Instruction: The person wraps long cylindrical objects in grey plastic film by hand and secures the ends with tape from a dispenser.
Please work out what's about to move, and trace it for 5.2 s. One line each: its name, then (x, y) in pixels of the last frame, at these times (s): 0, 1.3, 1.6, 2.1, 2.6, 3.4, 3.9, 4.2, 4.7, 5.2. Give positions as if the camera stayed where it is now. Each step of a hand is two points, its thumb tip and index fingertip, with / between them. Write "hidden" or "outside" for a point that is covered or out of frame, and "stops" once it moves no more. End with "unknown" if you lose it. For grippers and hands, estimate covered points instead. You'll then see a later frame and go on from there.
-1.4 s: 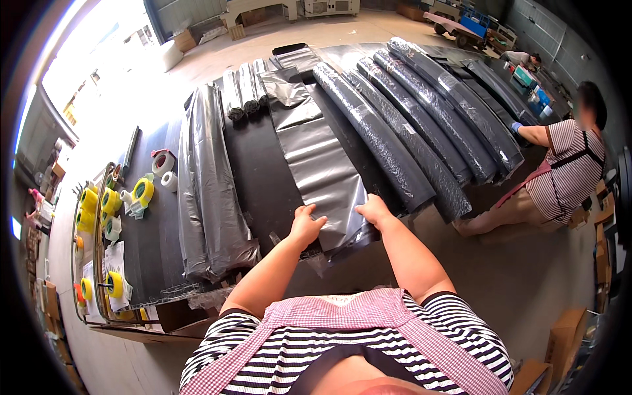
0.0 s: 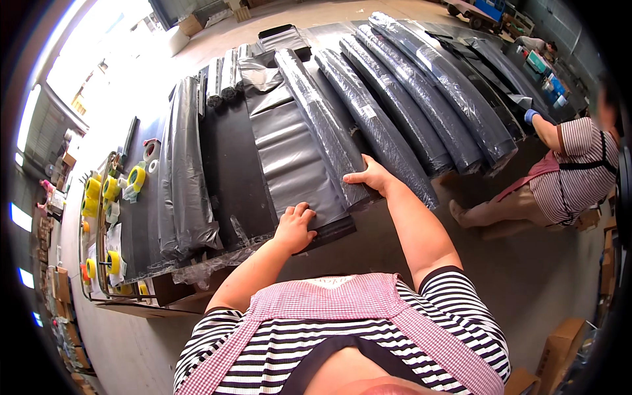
dark rolled mat in clear film: (324, 123) (371, 190) (354, 195) (338, 267) (340, 274) (333, 246) (307, 193) (302, 193) (305, 207) (322, 258)
long grey plastic bag: (284, 148) (284, 148) (286, 161) (282, 149) (279, 147) (274, 131) (253, 81) (266, 95) (263, 107) (286, 135)
left hand: (314, 233)/(314, 215) (307, 238)/(312, 217) (304, 236)/(307, 223) (299, 219)/(302, 213) (295, 203)/(299, 198) (298, 167)/(289, 168) (255, 110)/(264, 115) (264, 128)/(275, 126) (272, 167)/(290, 152) (233, 104)/(259, 100)
right hand: (344, 179)/(356, 159) (423, 246)/(394, 256) (414, 256)/(377, 256) (409, 356)/(400, 323) (385, 367)/(388, 336) (369, 333)/(374, 301) (320, 257)/(336, 216) (329, 237)/(334, 217) (275, 131)/(278, 118) (296, 93)/(303, 83)

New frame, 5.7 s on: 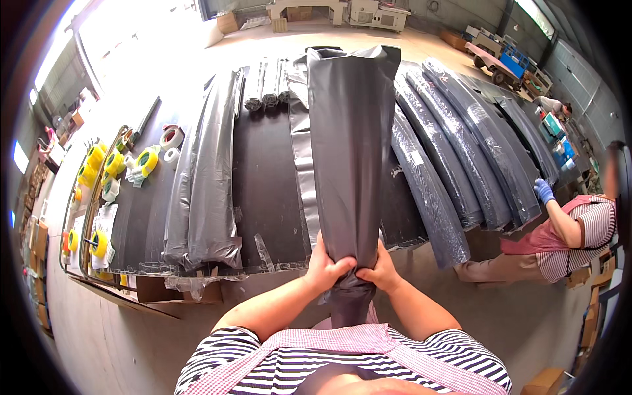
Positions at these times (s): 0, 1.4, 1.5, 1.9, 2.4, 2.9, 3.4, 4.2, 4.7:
long grey plastic bag: (348, 158) (323, 172) (321, 155) (319, 141) (307, 151) (324, 157) (332, 178) (329, 174) (326, 161)
left hand: (355, 262)/(335, 226) (344, 308)/(340, 277) (342, 270)/(340, 239) (325, 217)/(323, 213) (312, 224)/(314, 223) (337, 249)/(332, 239) (362, 246)/(363, 240) (274, 292)/(280, 284) (320, 238)/(324, 234)
right hand: (356, 276)/(361, 235) (346, 316)/(348, 276) (345, 276)/(347, 241) (338, 221)/(337, 218) (324, 233)/(334, 222) (357, 238)/(352, 245) (371, 242)/(370, 246) (374, 214)/(362, 211) (375, 224)/(368, 223)

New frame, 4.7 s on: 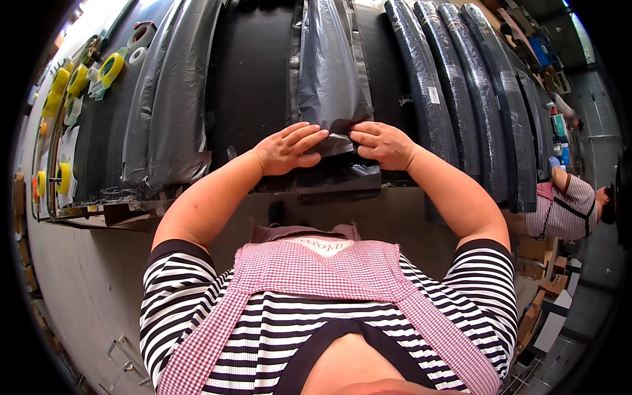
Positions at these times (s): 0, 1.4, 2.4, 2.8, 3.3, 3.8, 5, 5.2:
long grey plastic bag: (330, 69) (326, 51) (224, 58) stops
dark rolled mat in clear film: (430, 94) (430, 94) (430, 94) (413, 83) (386, 92) (409, 206) (350, 238) (350, 236)
long grey plastic bag: hidden hidden (321, 90) (321, 90) (321, 90) (321, 90) (323, 72) (328, 74)
left hand: (305, 158)/(311, 155) (292, 118)/(294, 103) (225, 160)/(195, 108) (252, 141)/(255, 114) (320, 178)/(325, 160) (325, 189)/(334, 159) (332, 158)/(332, 158) (329, 159)/(331, 155)
right hand: (372, 155)/(365, 151) (352, 105)/(354, 98) (360, 70)/(381, 59) (406, 162)/(443, 136) (381, 145)/(415, 119) (431, 272)/(398, 265) (356, 319)/(378, 289) (353, 316)/(378, 288)

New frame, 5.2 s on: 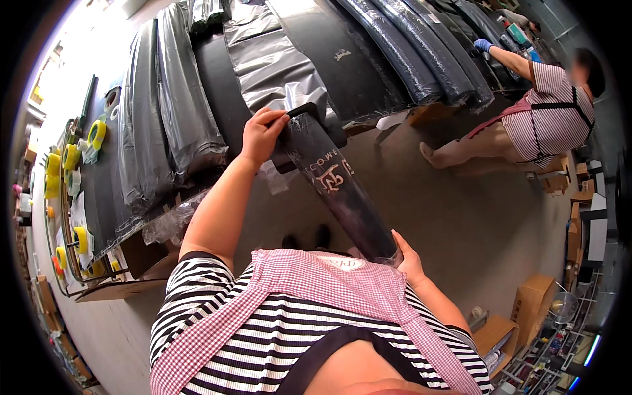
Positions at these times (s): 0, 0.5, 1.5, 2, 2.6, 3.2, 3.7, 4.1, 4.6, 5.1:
dark rolled mat in clear film: (342, 188) (321, 172) (304, 104) (316, 158) (321, 186) (318, 187) (314, 157) (311, 137) (305, 125) hidden
long grey plastic bag: (275, 69) (272, 63) (283, 13) (302, 58) (308, 58) (311, 46) (305, 73) (292, 6) (291, 49) (289, 69)
left hand: (286, 119)/(287, 116) (277, 95)/(278, 92) (288, 46)/(288, 40) (293, 133)/(295, 125) (317, 143)/(292, 114) (314, 92)/(297, 68) (316, 209)/(316, 179) (282, 73)/(285, 65) (292, 121)/(289, 111) (275, 135)/(276, 135)
right hand: (378, 268)/(393, 231) (357, 254)/(371, 215) (325, 71)/(345, 46) (314, 105)/(316, 88) (314, 139)/(324, 112) (329, 94)/(324, 78) (315, 216)/(324, 177) (318, 81)/(316, 82) (311, 150)/(313, 142) (325, 150)/(322, 151)

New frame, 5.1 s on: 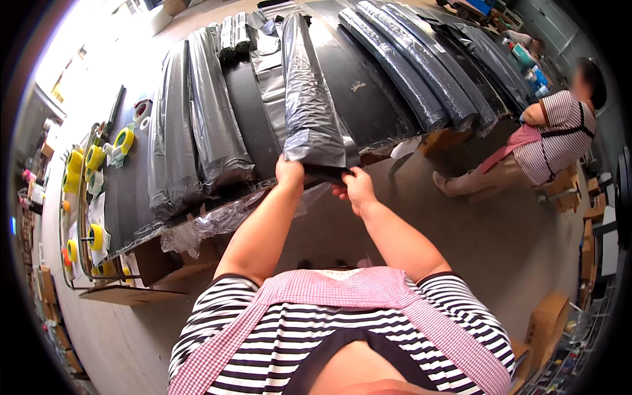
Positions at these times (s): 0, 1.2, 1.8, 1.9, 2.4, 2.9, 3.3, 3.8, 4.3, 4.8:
long grey plastic bag: (308, 99) (309, 123) (309, 111) (307, 109) (305, 106) (302, 104) (300, 81) (237, 90) (243, 94) (243, 94)
stack of flat grey plastic bags: (273, 94) (273, 94) (273, 94) (273, 94) (273, 94) (273, 94) (273, 94) (273, 94) (273, 94) (309, 95)
left hand: (296, 158)/(297, 159) (264, 281)/(262, 278) (297, 185)/(301, 181) (297, 180)/(301, 174) (282, 145)/(283, 158) (286, 154)/(283, 149) (321, 136)/(292, 118) (260, 150)/(253, 118) (289, 145)/(285, 136) (297, 113)/(276, 109)
right hand: (341, 173)/(339, 174) (365, 186)/(357, 183) (343, 170)/(337, 168) (342, 164)/(336, 159) (335, 140)/(332, 147) (328, 151)/(329, 147) (312, 99)/(311, 107) (280, 108)/(290, 106) (370, 146)/(383, 151) (347, 168)/(343, 174)

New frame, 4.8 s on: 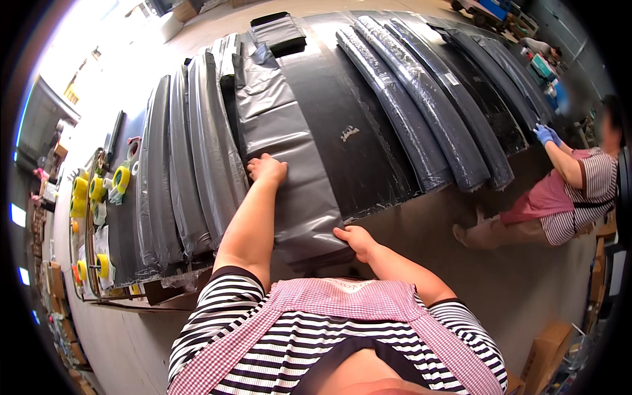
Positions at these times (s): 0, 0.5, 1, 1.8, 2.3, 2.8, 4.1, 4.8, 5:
dark rolled mat in clear film: (430, 97) (430, 97) (430, 97) (430, 100) (454, 135) (453, 155) (429, 193) (416, 252) (401, 258)
stack of flat grey plastic bags: (288, 153) (348, 150) (366, 155) (342, 137) stops
left hand: (283, 163)/(261, 157) (309, 111)/(298, 106) (368, 182)/(370, 150) (372, 208)/(366, 177) (393, 192)/(388, 178) (441, 174)/(452, 174) (392, 180)/(390, 175) (365, 200)/(363, 199) (358, 195)/(355, 193)
right hand: (333, 230)/(331, 233) (402, 231)/(397, 229) (407, 212)/(397, 204) (442, 150)/(460, 116) (471, 223)/(491, 172) (460, 272)/(494, 233) (463, 270)/(431, 259) (438, 321)/(418, 303) (424, 327)/(414, 302)

